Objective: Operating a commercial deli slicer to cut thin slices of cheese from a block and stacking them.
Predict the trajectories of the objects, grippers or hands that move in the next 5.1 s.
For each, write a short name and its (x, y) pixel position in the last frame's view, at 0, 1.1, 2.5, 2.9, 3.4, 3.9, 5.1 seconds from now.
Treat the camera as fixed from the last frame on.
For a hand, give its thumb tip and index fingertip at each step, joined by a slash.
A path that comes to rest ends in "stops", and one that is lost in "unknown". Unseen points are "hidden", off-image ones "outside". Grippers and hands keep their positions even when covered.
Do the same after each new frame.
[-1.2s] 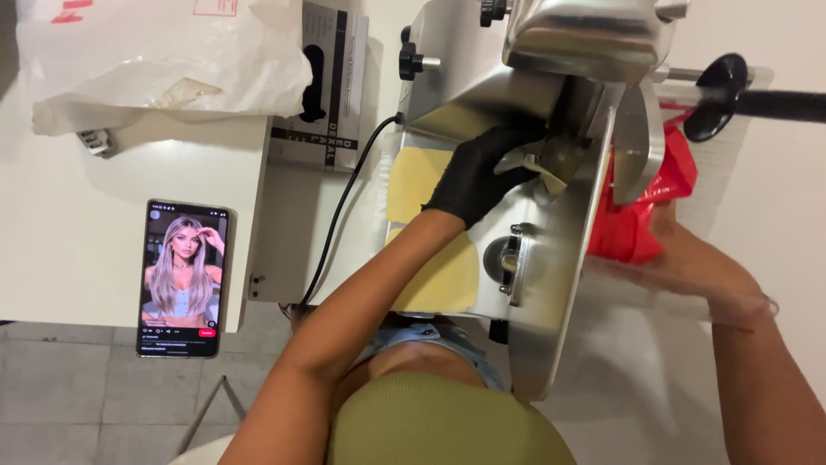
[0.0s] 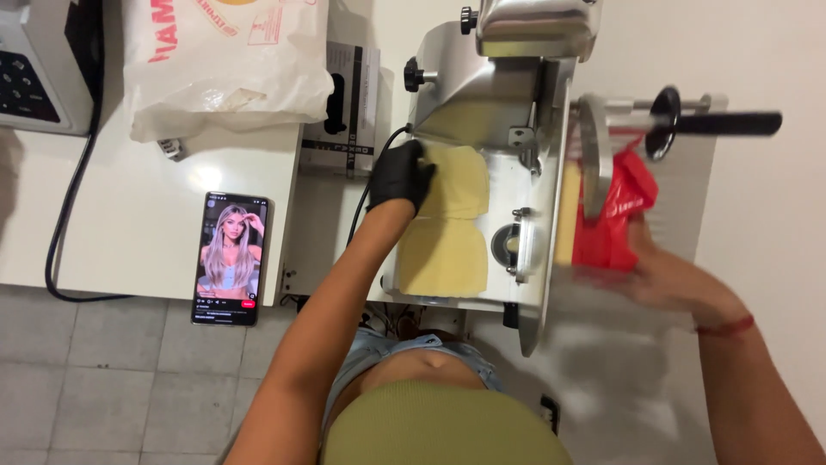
cheese block in red wrapper: (604, 213) (614, 218) (604, 191) (598, 280) (617, 204) (621, 100) (610, 222)
ribbed slicer carriage tray: (674, 200) (678, 188) (679, 165) (672, 259) (680, 176) (682, 67) (677, 195)
slicer pusher with black handle: (671, 123) (675, 119) (671, 92) (662, 195) (675, 102) outside (672, 127)
thin cheese slice: (452, 181) (427, 174) (427, 174) (427, 174) (427, 174) (427, 174) hidden
thin cheese slice: hidden (539, 165) (441, 259) (449, 262) stops
thin cheese slice: hidden hidden hidden hidden (531, 153) (498, 158) (429, 172)
left hand: (432, 164)/(421, 159) (498, 173)/(501, 151) (402, 224)/(392, 210) (435, 196)/(432, 182) (522, 170)/(521, 131) (483, 166)/(481, 158) (502, 166)/(505, 151)
right hand: (584, 272)/(570, 231) (619, 281)/(617, 228) (622, 264)/(633, 199) (617, 342)/(615, 295) (626, 264)/(623, 209) (615, 173)/(620, 128) (610, 286)/(610, 249)

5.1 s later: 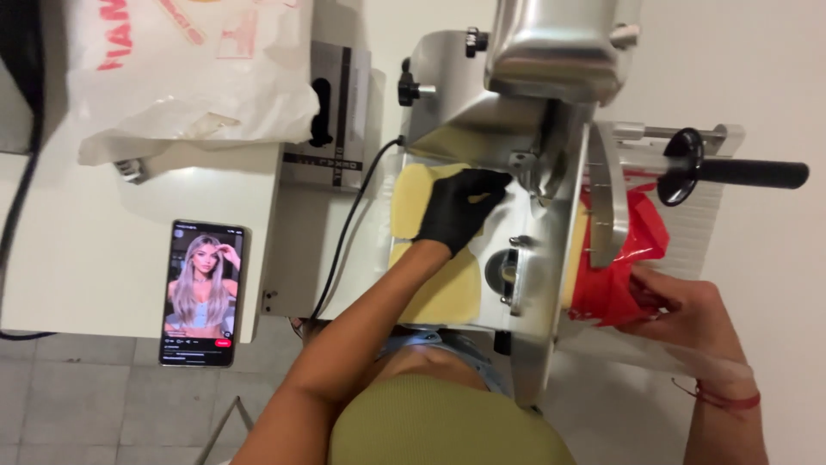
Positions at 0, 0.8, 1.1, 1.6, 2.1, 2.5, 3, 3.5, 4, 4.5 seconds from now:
cheese block in red wrapper: (614, 261) (631, 138) (617, 192) (594, 317) (614, 251) (625, 195) (628, 146) (600, 242) (599, 341) (622, 368)
ribbed slicer carriage tray: (687, 239) (706, 108) (697, 165) (673, 299) (686, 228) (699, 174) (705, 117) (685, 227) (708, 316) (708, 316)
slicer pusher with black handle: (687, 168) (710, 27) (700, 89) (666, 235) (688, 154) (700, 95) (711, 35) (681, 152) (681, 237) (762, 224)
thin cheese slice: hidden (472, 232) (466, 307) (441, 291) stops
thin cheese slice: hidden hidden hidden hidden hidden (531, 191) (490, 194) (445, 216) (477, 226) (477, 226)
left hand: (505, 196)/(508, 179) (480, 235)/(465, 237) (459, 301)/(450, 307) (404, 242)/(391, 219) (520, 211)/(521, 169) (518, 187)/(522, 161) (497, 196)/(491, 187) (414, 177)/(400, 162) (698, 265)/(675, 240) (771, 242)/(747, 243)
right hand: (612, 327)/(614, 290) (625, 214)/(634, 144) (626, 266)/(641, 199) (609, 386)/(611, 331) (615, 318)/(618, 288) (619, 265)/(623, 236) (624, 218)/(630, 142) (618, 318)/(632, 249) (607, 412)/(642, 295) (593, 404)/(615, 315)

